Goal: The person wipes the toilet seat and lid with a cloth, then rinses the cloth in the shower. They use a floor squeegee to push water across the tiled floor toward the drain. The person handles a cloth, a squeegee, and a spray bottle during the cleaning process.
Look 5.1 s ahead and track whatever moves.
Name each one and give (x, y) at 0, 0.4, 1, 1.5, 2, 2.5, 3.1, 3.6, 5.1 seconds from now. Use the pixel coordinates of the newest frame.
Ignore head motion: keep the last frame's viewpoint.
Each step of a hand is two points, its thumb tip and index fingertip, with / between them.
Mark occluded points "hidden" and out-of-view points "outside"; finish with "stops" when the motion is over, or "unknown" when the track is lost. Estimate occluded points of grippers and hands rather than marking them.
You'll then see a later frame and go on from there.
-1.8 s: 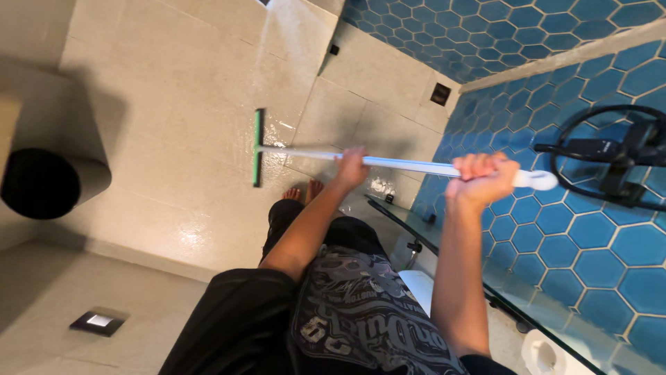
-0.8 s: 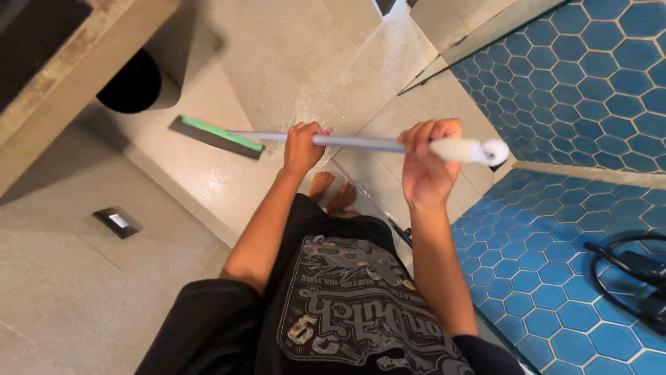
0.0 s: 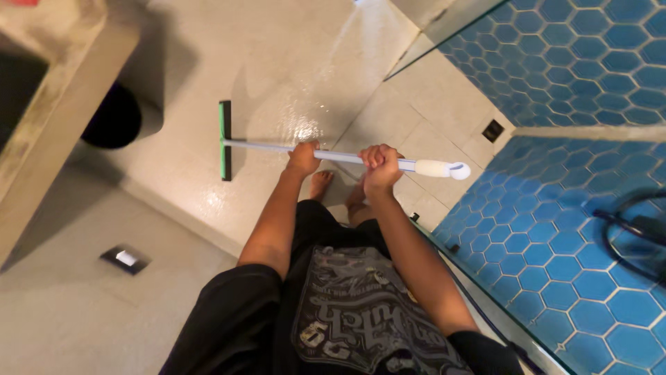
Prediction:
long-handled green floor squeegee: (291, 150) (388, 156) (459, 151) (342, 99) (444, 143) (489, 159) (453, 160) (523, 197) (407, 184)
left hand: (321, 154)/(318, 152) (411, 167)/(411, 166) (487, 177)/(483, 174) (356, 121)/(353, 115) (449, 171)/(453, 168) (497, 193)/(493, 187) (453, 183)/(453, 181) (473, 201)/(473, 197) (354, 181)/(359, 179)
right hand: (384, 147)/(384, 165) (513, 177)/(504, 189) (651, 202)/(631, 217) (429, 151)/(424, 155) (566, 209)/(552, 217) (656, 229)/(631, 242) (588, 220)/(571, 225) outside (296, 243)/(300, 221)

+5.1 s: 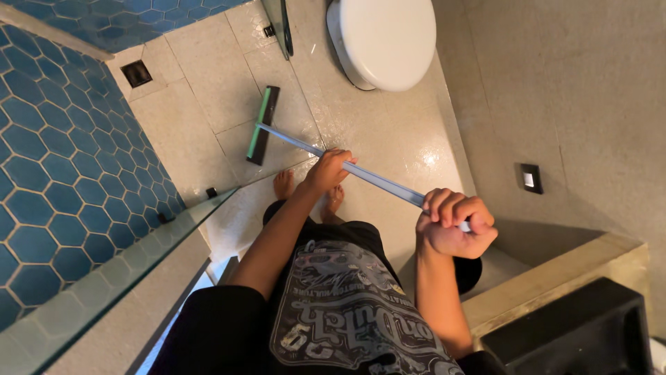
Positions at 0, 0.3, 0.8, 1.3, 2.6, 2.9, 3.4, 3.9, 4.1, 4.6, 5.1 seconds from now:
long-handled green floor squeegee: (321, 153) (286, 144) (266, 139) (381, 180) (336, 123) (303, 92) (304, 45) (300, 41) (251, 73) (302, 108) (348, 170)
left hand: (351, 166)/(346, 164) (316, 161)/(313, 159) (303, 152)/(294, 150) (412, 198)/(408, 192) (370, 143)/(368, 138) (333, 108)/(329, 109) (341, 70)/(337, 67) (337, 61)/(333, 59) (287, 92)/(278, 85) (342, 121)/(342, 115) (377, 187)/(379, 182)
right hand: (477, 218)/(457, 223) (421, 201)/(405, 208) (408, 177)/(391, 191) (592, 275)/(565, 276) (529, 173)/(503, 185) (461, 112)/(444, 124) (503, 10)/(485, 35) (479, 5)/(464, 24) (388, 51)/(376, 78) (533, 90)/(507, 111) (525, 242)/(502, 251)

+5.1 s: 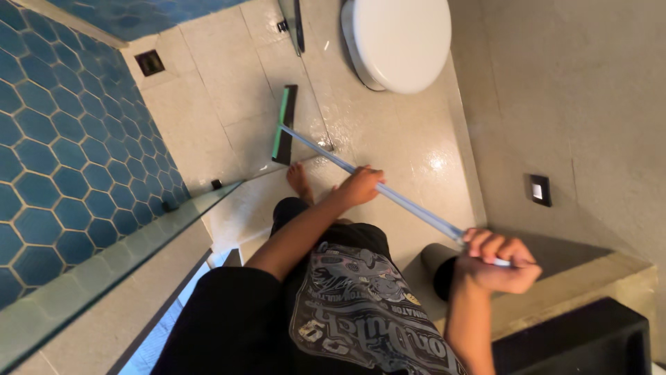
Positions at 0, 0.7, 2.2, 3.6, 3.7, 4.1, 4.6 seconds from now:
long-handled green floor squeegee: (350, 169) (264, 161) (262, 191) (278, 166) (306, 194) (309, 228) (238, 182)
left hand: (379, 187)/(382, 182) (289, 176)/(285, 158) (290, 203)/(285, 202) (309, 181)/(307, 180) (331, 211)/(335, 210) (332, 243)/(336, 242) (262, 199)/(259, 192)
right hand: (525, 256)/(501, 262) (363, 216)/(350, 228) (370, 270)/(352, 266) (399, 249)/(381, 260) (449, 292)/(431, 302) (437, 335)/(420, 341) (324, 247)/(309, 254)

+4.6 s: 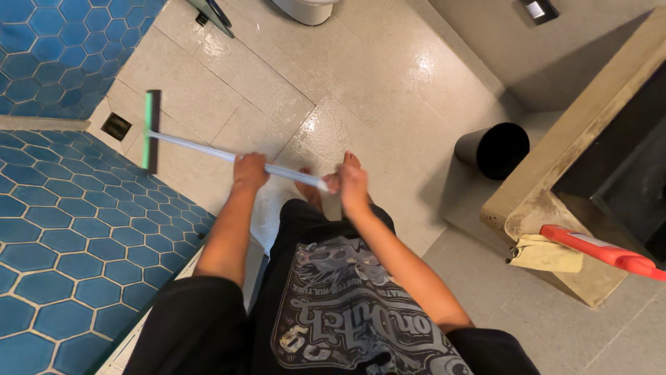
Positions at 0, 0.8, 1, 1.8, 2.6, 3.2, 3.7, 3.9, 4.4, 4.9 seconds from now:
long-handled green floor squeegee: (233, 157) (458, 141) (450, 131) (346, 111) (384, 91) (516, 8) outside outside outside outside
left hand: (270, 169)/(264, 165) (495, 158)/(488, 158) (473, 149)/(481, 145) (375, 121)/(367, 120) (394, 108)/(391, 104) (534, 29)/(519, 32) outside outside (424, 4)/(418, 5) outside
right hand: (341, 162)/(331, 179) outside outside (548, 102)/(536, 113) (544, 60)/(522, 73) outside outside outside outside outside

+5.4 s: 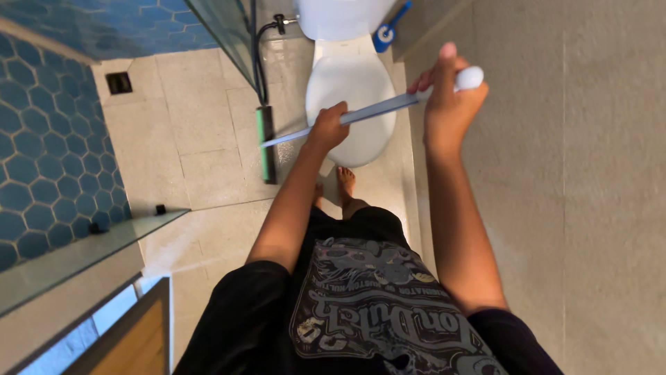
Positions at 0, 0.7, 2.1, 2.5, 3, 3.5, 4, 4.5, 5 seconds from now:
long-handled green floor squeegee: (312, 130) (320, 130) (269, 141) (186, 141) (265, 126) (216, 129) (172, 139) (249, 174) (319, 143)
left hand: (347, 117)/(344, 118) (363, 121)/(357, 127) (314, 143)/(309, 144) (235, 145)/(215, 133) (311, 139)/(307, 128) (259, 137)/(258, 132) (199, 143)/(193, 129) (283, 167)/(275, 155) (333, 138)/(332, 131)
right hand: (446, 50)/(429, 83) (463, 53)/(444, 86) (393, 136)/(381, 146) (257, 155)/(256, 154) (378, 127)/(368, 130) (305, 134)/(297, 138) (230, 148)/(233, 154) (313, 197)/(328, 178) (422, 155)/(423, 155)

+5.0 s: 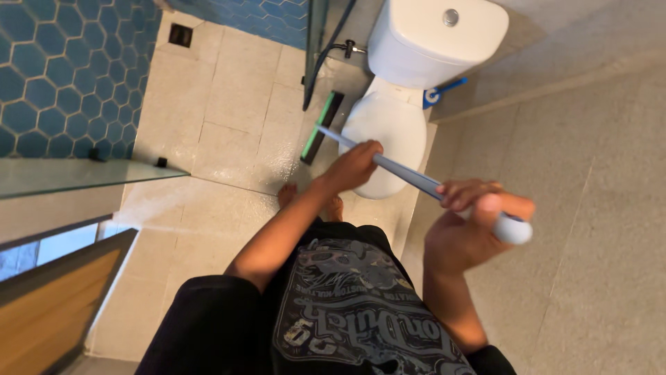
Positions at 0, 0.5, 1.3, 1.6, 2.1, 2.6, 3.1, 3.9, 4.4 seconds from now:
long-handled green floor squeegee: (377, 158) (370, 121) (326, 180) (341, 221) (246, 211) (144, 247) (104, 258) outside outside
left hand: (377, 160)/(379, 154) (384, 149)/(385, 141) (356, 194)/(355, 193) (384, 222)/(376, 219) (292, 199)/(288, 198) (212, 201)/(197, 202) (156, 214)/(150, 216) outside outside
right hand: (493, 200)/(486, 201) (461, 189)/(455, 195) (439, 265)/(432, 268) (502, 321)/(485, 319) (341, 253)/(338, 260) outside/(124, 360) outside outside outside

